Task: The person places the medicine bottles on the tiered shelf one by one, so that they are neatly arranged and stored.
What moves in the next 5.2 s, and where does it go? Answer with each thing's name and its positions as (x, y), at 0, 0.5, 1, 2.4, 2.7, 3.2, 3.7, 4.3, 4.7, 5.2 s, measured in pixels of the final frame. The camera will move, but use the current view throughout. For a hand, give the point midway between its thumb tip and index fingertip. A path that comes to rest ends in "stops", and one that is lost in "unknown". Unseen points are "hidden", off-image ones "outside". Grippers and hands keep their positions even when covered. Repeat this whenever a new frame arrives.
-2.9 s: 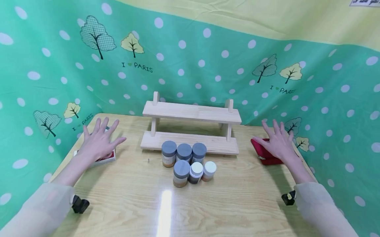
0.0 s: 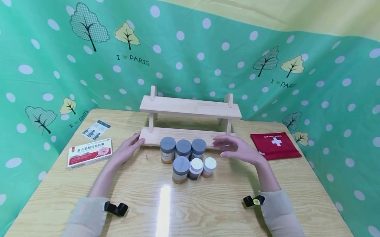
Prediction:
white bottle with orange label: (209, 167) (209, 167) (208, 166) (223, 137) (219, 124) (202, 110) (187, 100) (176, 91) (169, 92) (167, 94)
right hand: (216, 148) (209, 159) (205, 167) (220, 134) (216, 120) (198, 105) (182, 93) (169, 84) (163, 84) (160, 87)

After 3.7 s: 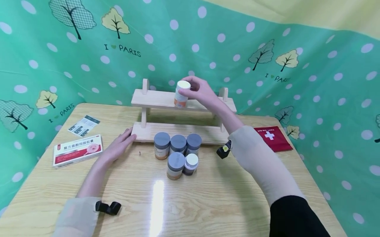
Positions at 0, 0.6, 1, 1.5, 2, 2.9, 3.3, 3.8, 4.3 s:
white bottle with orange label: (182, 94) (170, 85) (162, 86) (160, 88) stops
right hand: (177, 87) (163, 77) (156, 77) (153, 81) (154, 80) (188, 93) (196, 112) (197, 127) (194, 135)

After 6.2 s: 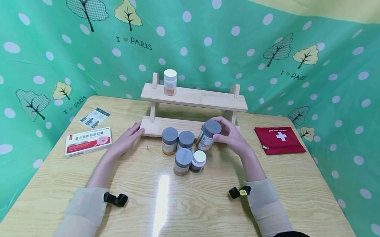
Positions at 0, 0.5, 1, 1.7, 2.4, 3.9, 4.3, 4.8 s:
clear jar with gray lid: (208, 135) (213, 126) (213, 109) (205, 87) (200, 83) stops
right hand: (207, 129) (213, 118) (214, 99) (205, 75) (198, 72) (211, 80) (220, 97) (213, 123)

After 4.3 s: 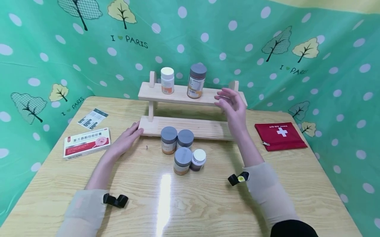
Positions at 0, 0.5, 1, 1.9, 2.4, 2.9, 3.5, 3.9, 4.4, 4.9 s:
dark blue bottle with white cap: (198, 160) (198, 160) (198, 160) (198, 160) (198, 159) (200, 155) (206, 143) (210, 137) (215, 129) (220, 119)
right hand: (219, 94) (212, 121) (201, 135) (193, 160) (193, 160) (196, 153) (203, 140) (207, 131) (211, 123) (218, 111)

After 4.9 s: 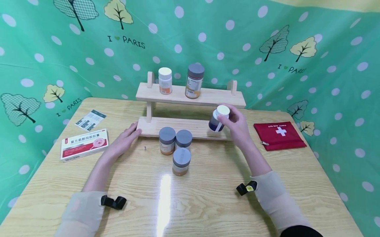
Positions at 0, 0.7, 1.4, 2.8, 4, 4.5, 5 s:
dark blue bottle with white cap: (219, 118) (228, 104) (228, 89) (223, 87) stops
right hand: (216, 111) (226, 94) (227, 78) (221, 77) (229, 96) (213, 115) (190, 132)

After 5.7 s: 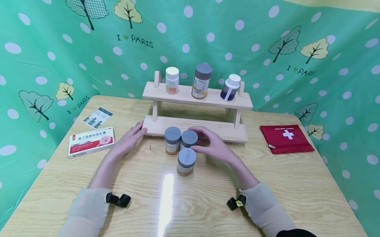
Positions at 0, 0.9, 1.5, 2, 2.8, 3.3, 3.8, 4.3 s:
clear jar with gray lid: (189, 140) (189, 139) (195, 137) (200, 132) (217, 124) (224, 122) stops
right hand: (187, 139) (186, 139) (193, 132) (201, 127) (218, 117) (225, 114) (228, 114) (228, 114)

